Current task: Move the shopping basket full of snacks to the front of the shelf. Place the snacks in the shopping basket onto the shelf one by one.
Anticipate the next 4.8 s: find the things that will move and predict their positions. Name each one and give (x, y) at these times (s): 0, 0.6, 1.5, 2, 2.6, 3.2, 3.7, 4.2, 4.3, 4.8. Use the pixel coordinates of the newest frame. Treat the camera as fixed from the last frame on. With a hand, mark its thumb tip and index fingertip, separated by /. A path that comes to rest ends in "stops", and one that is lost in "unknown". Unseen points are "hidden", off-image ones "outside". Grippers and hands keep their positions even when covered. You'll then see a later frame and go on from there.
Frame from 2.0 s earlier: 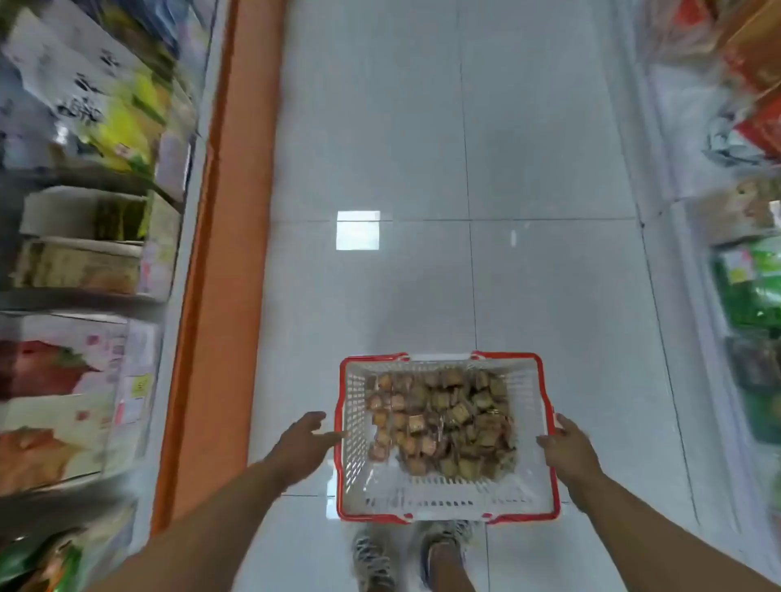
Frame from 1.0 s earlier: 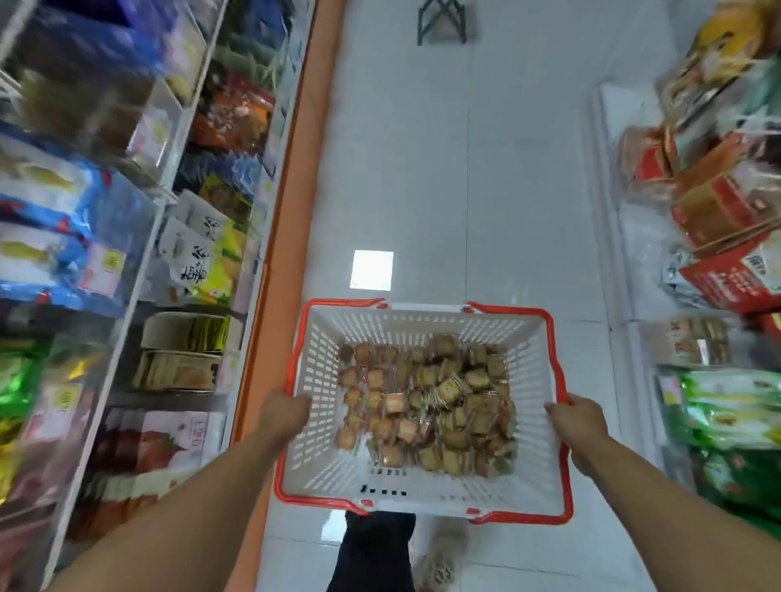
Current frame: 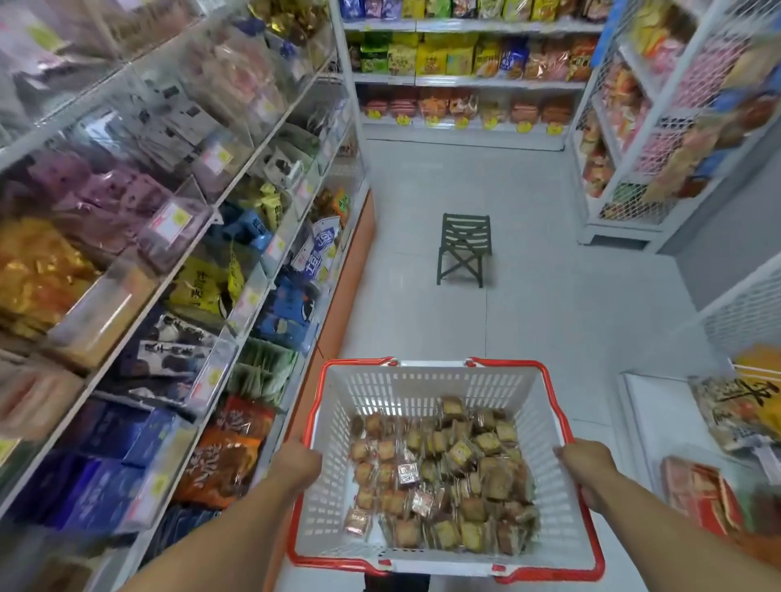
white shopping basket with red handles: (444, 468) (433, 257) (416, 153) (405, 154) (408, 207) (396, 239) stops
left hand: (311, 455)/(297, 445) (347, 258)/(336, 260) (366, 180)/(363, 189) (383, 193)/(379, 200) (399, 237)/(398, 243) (387, 270)/(387, 277) (390, 237)/(381, 241) (393, 251)/(383, 258) (392, 251)/(380, 258) (392, 249)/(388, 249)
right hand: (554, 456)/(552, 456) (504, 241)/(508, 244) (455, 120)/(454, 122) (416, 120)/(417, 123) (409, 180)/(411, 180) (397, 211)/(398, 213) (392, 211)/(388, 214) (398, 244)/(381, 245) (398, 245)/(382, 247) (399, 247)/(388, 250)

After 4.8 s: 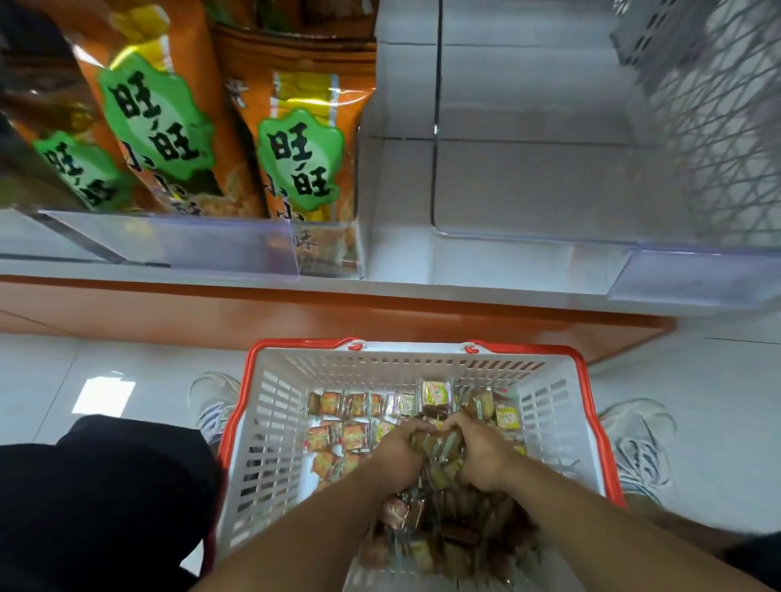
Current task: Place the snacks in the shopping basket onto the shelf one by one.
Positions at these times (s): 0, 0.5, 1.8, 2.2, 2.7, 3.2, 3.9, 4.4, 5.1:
bunch of small wrapped snack cakes: (449, 447) (443, 428) (594, 202) (555, 294) (627, 149) (495, 102) (464, 96) (466, 79) (466, 79)
bunch of small wrapped snack cakes: (423, 444) (405, 440) (397, 245) (407, 292) (423, 219) (508, 174) (500, 206) (467, 184) (508, 136)
left hand: (428, 450)/(434, 436) (425, 401)/(446, 417) (393, 252)/(423, 194) (486, 292)/(470, 243) (434, 210)/(408, 119) (528, 163)/(429, 81) (526, 199)/(428, 92) (503, 196)/(461, 117) (543, 230)/(494, 77)
right hand: (456, 475)/(439, 431) (425, 455)/(420, 440) (583, 292)/(515, 206) (563, 346)/(483, 247) (639, 227)/(563, 118) (479, 128)/(483, 100) (475, 104)/(488, 85) (509, 74)/(477, 134) (503, 152)/(502, 113)

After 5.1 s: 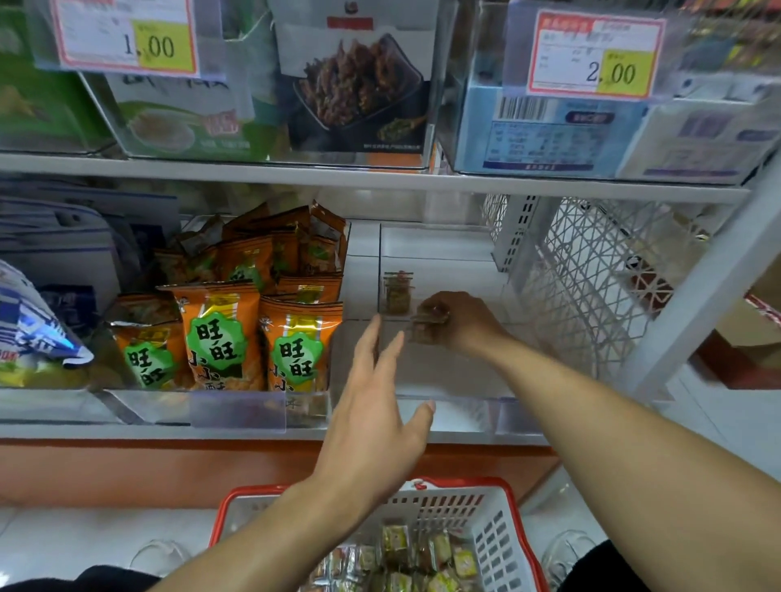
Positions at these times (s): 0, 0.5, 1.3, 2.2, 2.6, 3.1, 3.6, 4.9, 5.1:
bunch of small wrapped snack cakes: (427, 323) (402, 312) stops
bunch of small wrapped snack cakes: hidden hidden hidden hidden hidden outside outside (417, 459) (412, 478)
bunch of small wrapped snack cakes: hidden hidden hidden hidden hidden outside outside (360, 473) (363, 477)
left hand: (437, 396)/(402, 318) (431, 400)/(381, 322) (435, 406)/(395, 330) outside/(380, 578) outside outside outside (374, 454)/(387, 449) (382, 454)/(390, 447)
right hand: (423, 335)/(421, 311) (415, 314)/(423, 292) (404, 315)/(413, 320) (425, 575)/(407, 564) outside outside outside/(405, 588) (423, 499)/(409, 408) (415, 474)/(402, 425)

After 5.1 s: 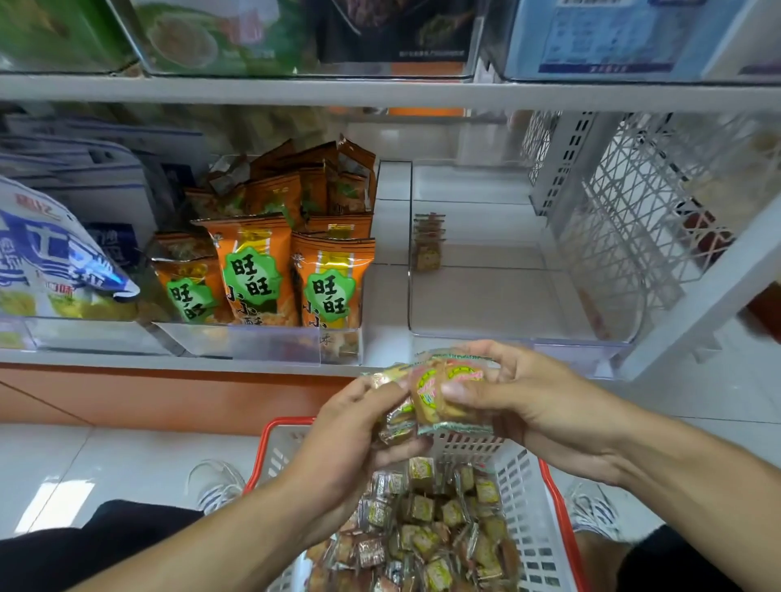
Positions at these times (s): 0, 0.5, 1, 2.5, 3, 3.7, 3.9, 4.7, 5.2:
bunch of small wrapped snack cakes: (453, 393) (447, 399) (464, 372) (448, 267) (429, 265) (426, 272) stops
bunch of small wrapped snack cakes: (395, 405) (385, 400) (384, 405) (427, 348) (426, 346) (420, 349) (399, 343) (441, 317) (446, 306)
left hand: (414, 384)/(421, 381) (428, 398)/(411, 380) (415, 378)/(405, 382) (468, 336)/(418, 288) (469, 330)/(421, 298) (466, 332)/(415, 290) (439, 321)/(401, 286) (409, 331)/(401, 287) (436, 344)/(404, 281)
right hand: (448, 401)/(434, 360) (440, 408)/(431, 368) (452, 416)/(441, 349) (452, 280)/(453, 241) (441, 269)/(439, 241) (442, 258)/(448, 226) (450, 257)/(439, 246) (447, 330)/(433, 311) (450, 320)/(428, 309)

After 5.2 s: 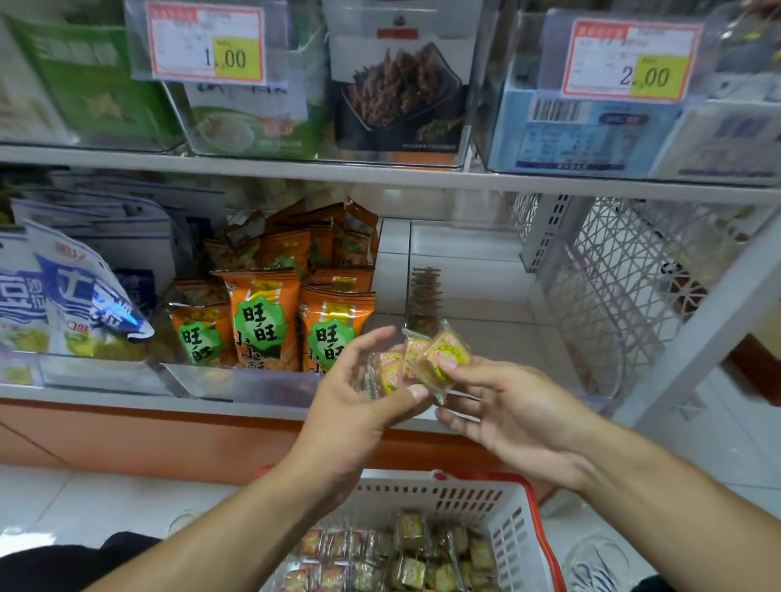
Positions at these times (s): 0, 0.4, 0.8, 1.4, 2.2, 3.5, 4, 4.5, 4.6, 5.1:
bunch of small wrapped snack cakes: (439, 358) (446, 357) (437, 386) (474, 324) (426, 348) stops
small wrapped snack cake: (392, 373) (389, 361) (404, 355) (415, 390) (423, 395) (427, 367) (426, 392) stops
left hand: (429, 394)/(401, 333) (391, 374)/(387, 322) (409, 362)/(397, 331) (419, 378)/(385, 336) (417, 387)/(408, 346) (434, 403)/(406, 339) (425, 416)/(401, 367) outside/(387, 572) outside outside
right hand: (442, 372)/(423, 360) (445, 377)/(428, 355) (426, 408)/(403, 363) (461, 353)/(473, 315) (425, 354)/(452, 303) (432, 361)/(438, 347) (447, 346)/(448, 341) (474, 579)/(461, 572) outside/(456, 575) outside/(449, 591)

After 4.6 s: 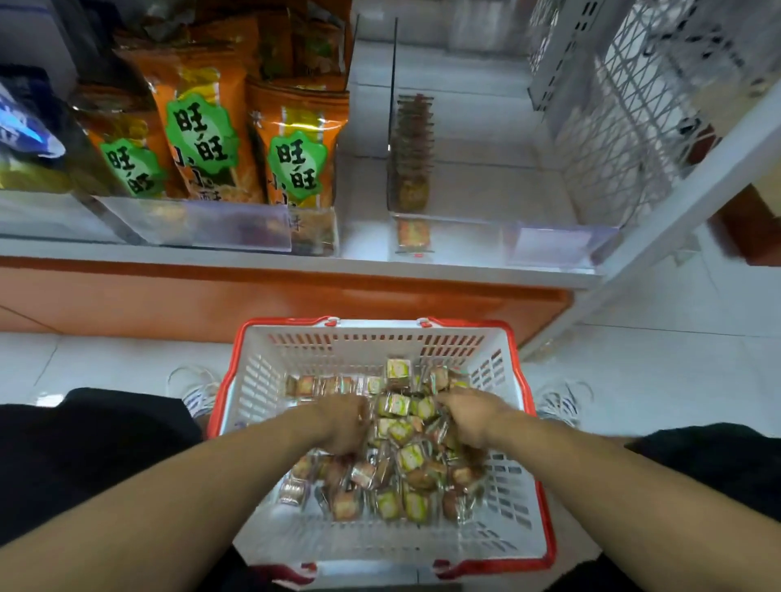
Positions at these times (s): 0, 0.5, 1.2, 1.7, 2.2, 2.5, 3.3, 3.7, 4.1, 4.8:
bunch of small wrapped snack cakes: hidden (413, 429) (414, 421) (395, 316) (386, 283) (393, 261) (403, 272) (399, 265) (406, 263) (395, 262)
left hand: (363, 442)/(362, 420) (407, 474)/(401, 419) (400, 439)/(397, 423) (378, 323)/(399, 321) (377, 252)/(407, 246) (375, 238)/(380, 247) (390, 278)/(417, 284) (390, 259)/(411, 265) (390, 248)/(412, 259) (378, 252)/(371, 259)
right hand: (455, 425)/(437, 403) (451, 433)/(430, 416) (439, 432)/(430, 416) (420, 352)/(404, 300) (398, 335)/(376, 273) (429, 296)/(407, 262) (417, 297)/(389, 267) (421, 289)/(410, 245) (443, 291)/(418, 243) (427, 311)/(419, 258)

